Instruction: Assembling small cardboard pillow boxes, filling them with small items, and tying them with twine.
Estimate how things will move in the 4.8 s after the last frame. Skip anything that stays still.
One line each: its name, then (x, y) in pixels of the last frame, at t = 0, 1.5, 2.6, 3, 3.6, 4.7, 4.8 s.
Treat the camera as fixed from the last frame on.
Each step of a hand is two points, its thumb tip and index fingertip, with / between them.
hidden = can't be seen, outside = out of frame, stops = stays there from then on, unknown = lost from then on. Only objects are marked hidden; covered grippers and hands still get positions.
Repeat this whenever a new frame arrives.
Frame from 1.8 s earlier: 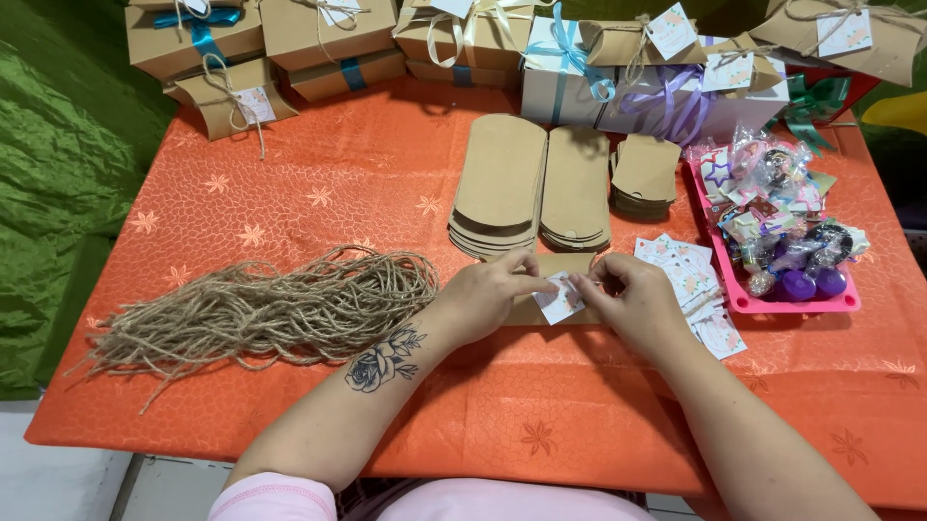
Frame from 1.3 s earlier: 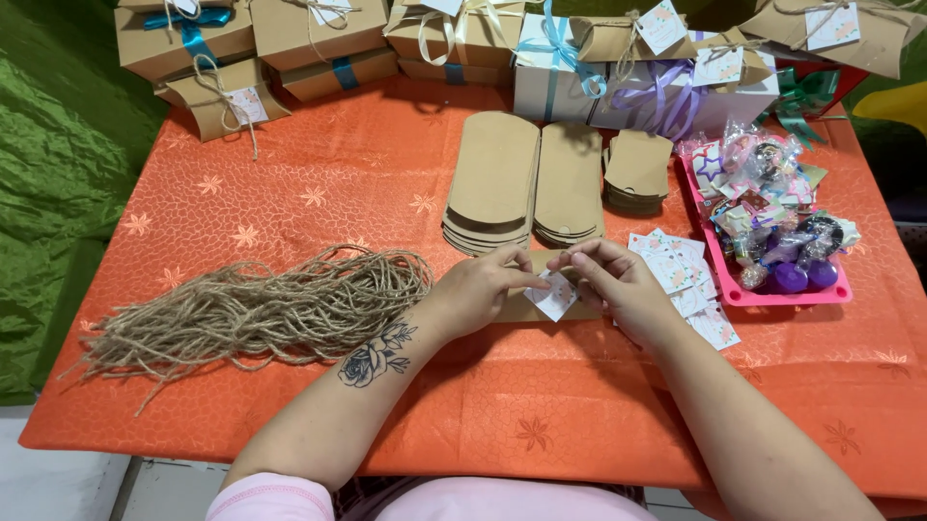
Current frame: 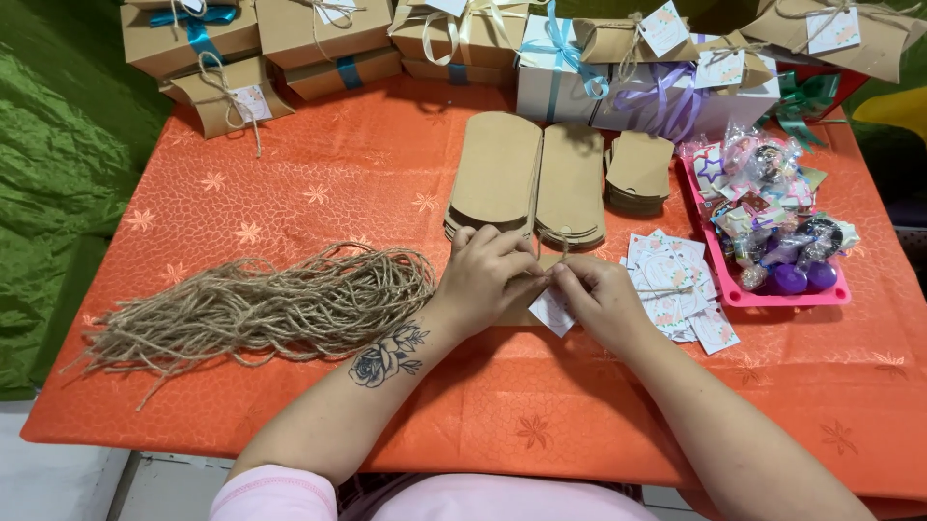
piece of jute twine: (555, 269) (548, 274) (547, 278) (546, 278) (547, 279) (538, 280) (537, 282)
left hand: (539, 280)/(534, 272) (537, 281)/(536, 279) (537, 280)/(542, 272) (536, 279)/(539, 275) (532, 277)/(541, 266) (507, 266)/(508, 261) (504, 263)/(505, 258)
right hand: (562, 266)/(555, 285) (565, 287)/(557, 274) (552, 284)/(557, 280) (552, 285)/(555, 279) (558, 291)/(568, 290) (574, 306)/(582, 303) (577, 308)/(585, 307)

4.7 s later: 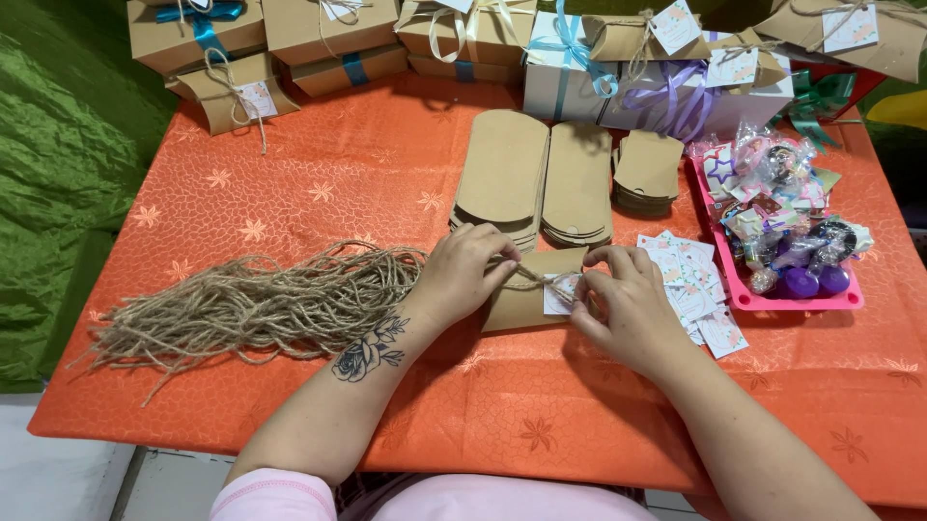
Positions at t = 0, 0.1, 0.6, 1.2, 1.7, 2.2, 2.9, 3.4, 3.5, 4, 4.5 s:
kraft pillow box with twine and tag: (532, 292) (531, 293) (531, 292) (532, 292) (542, 264) (508, 180) (249, 129) (238, 119) stops
white floral gift tag: (559, 295) (559, 295) (559, 295) (562, 301) (570, 280) (531, 199) (281, 141) (266, 131) stops
piece of jute twine: (543, 281) (543, 283) (541, 284) (541, 282) (548, 253) (511, 172) (253, 118) (239, 108) stops
left hand: (512, 267)/(513, 261) (510, 264)/(511, 258) (504, 262)/(501, 260) (506, 293)/(487, 264) (509, 275)/(501, 236) (471, 190)/(451, 157) (227, 135)/(186, 111) (221, 122)/(189, 111) (208, 122)/(184, 108) (206, 127)/(181, 115) (209, 127)/(170, 104)
right hand: (580, 307)/(587, 305) (583, 309)/(591, 308) (587, 313)/(594, 314) (592, 303)/(587, 275) (626, 246)/(625, 239) (598, 254)/(600, 248) (585, 268)/(586, 259) (584, 266)/(585, 260) (585, 267)/(587, 269) (585, 268)/(587, 272) (583, 268)/(584, 263)

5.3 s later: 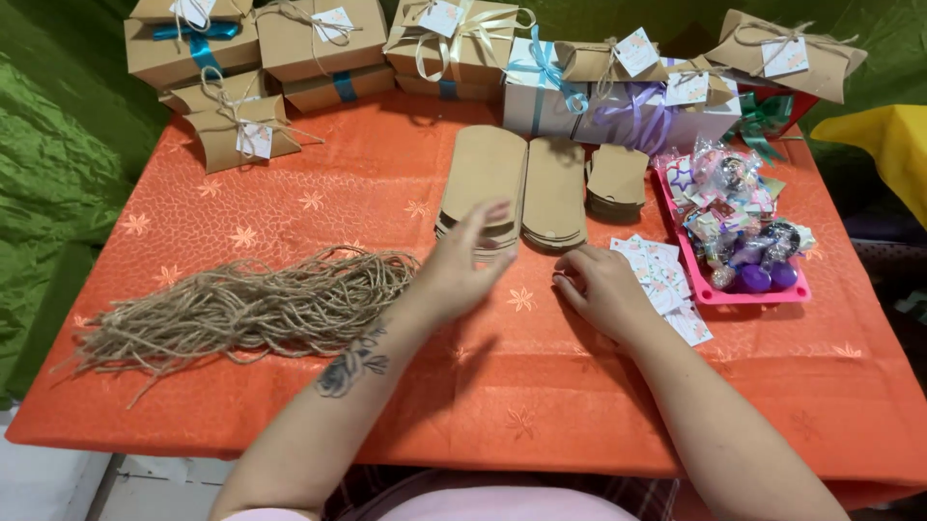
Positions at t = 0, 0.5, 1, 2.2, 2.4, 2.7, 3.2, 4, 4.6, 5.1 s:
left hand: (514, 259)/(508, 203) (531, 284)/(548, 265) (542, 293)/(556, 286) (540, 292)/(551, 289) (544, 295)/(555, 295) (547, 302)/(559, 300) (537, 289)/(549, 285) (557, 307)/(568, 302) (544, 290)/(556, 286) (516, 267)/(507, 230)
right hand: (557, 278)/(560, 269) (552, 291)/(556, 290) (558, 278)/(559, 273) (561, 272)/(562, 267) (563, 262)/(563, 259) (565, 261)/(566, 258) (564, 262)/(559, 250) (529, 245)/(536, 199) (533, 242)/(542, 217) (529, 239)/(536, 206)

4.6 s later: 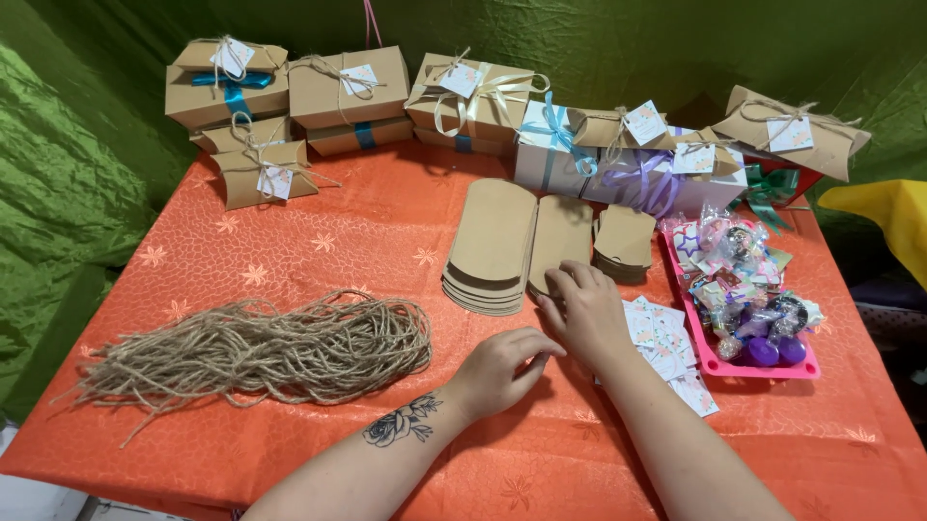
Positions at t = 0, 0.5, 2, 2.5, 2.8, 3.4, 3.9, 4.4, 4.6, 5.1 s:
plain kraft pillow box blank: (561, 243) (563, 244) (566, 240) (569, 228) (509, 288) (480, 277) (482, 279) (487, 284) stops
left hand: (547, 355)/(560, 353) (520, 325)/(515, 287) (526, 331)/(538, 321) (528, 329)/(538, 312) (535, 344)/(525, 297) (491, 296)/(488, 268) (495, 300)/(497, 276) (498, 307)/(505, 280) (499, 313)/(509, 289) (497, 312)/(502, 286)
right hand: (539, 299)/(550, 274) (535, 296)/(545, 264) (544, 281)/(549, 283) (614, 253)/(613, 258) (586, 287)/(579, 291) (535, 337)/(531, 317) (536, 335)/(525, 324) stops

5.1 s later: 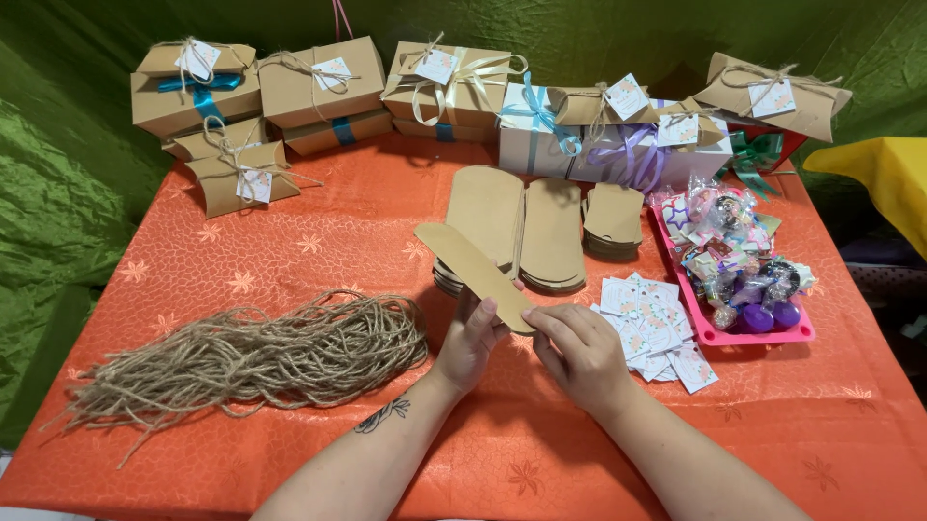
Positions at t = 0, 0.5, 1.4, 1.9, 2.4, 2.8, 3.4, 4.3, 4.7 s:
plain kraft pillow box blank: (475, 278) (488, 283) (490, 282) (518, 286) (573, 329) (583, 326) (558, 310) (550, 320) (550, 323)
left hand: (491, 300)/(494, 274) (512, 317)/(503, 275) (524, 325)/(495, 258) (542, 338)/(518, 271) (555, 378)/(559, 309) (568, 378)/(567, 312) (556, 360)/(532, 280) (552, 361)/(539, 284) (552, 360)/(552, 303)
right hand: (537, 320)/(523, 316) (532, 325)/(523, 303) (535, 332)/(527, 338) (540, 337)/(549, 285) (573, 360)/(588, 271) (564, 341)/(585, 279) (538, 339)/(564, 274) (550, 346)/(589, 279) (546, 355)/(596, 292)

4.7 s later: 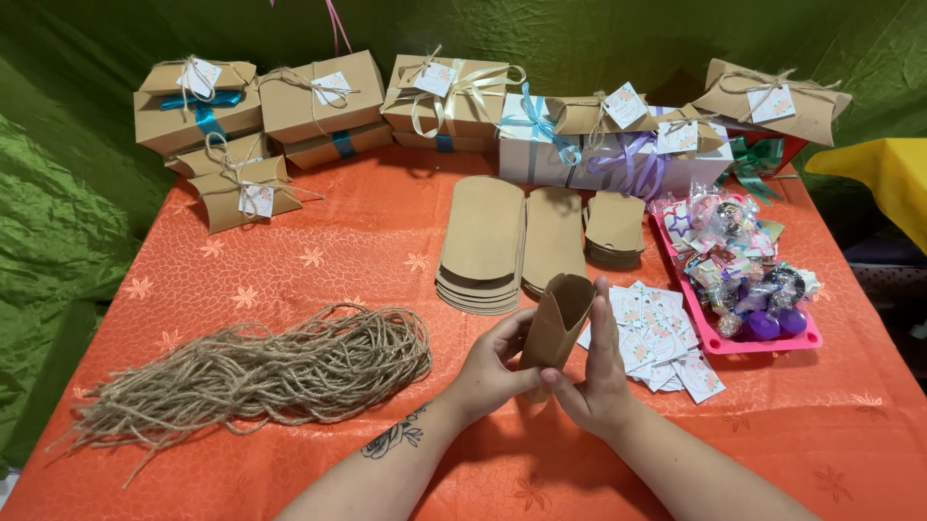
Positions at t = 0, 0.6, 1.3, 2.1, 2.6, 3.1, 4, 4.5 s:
plain kraft pillow box blank: (553, 333) (549, 337) (530, 336) (548, 327) (553, 345) (547, 336) (545, 319) (552, 328)
left hand: (556, 370)/(554, 313) (556, 375)/(558, 310) (505, 335)/(549, 329) (556, 369)/(549, 300) (554, 374)/(566, 318) (553, 366)/(553, 307) (550, 357)/(522, 290) (522, 318)/(565, 333)
right hand: (549, 365)/(598, 302) (553, 364)/(568, 318) (571, 336)/(590, 290) (576, 339)/(568, 316) (566, 351)/(582, 283) (566, 340)/(559, 310) (583, 324)/(573, 311) (601, 294)/(602, 268)

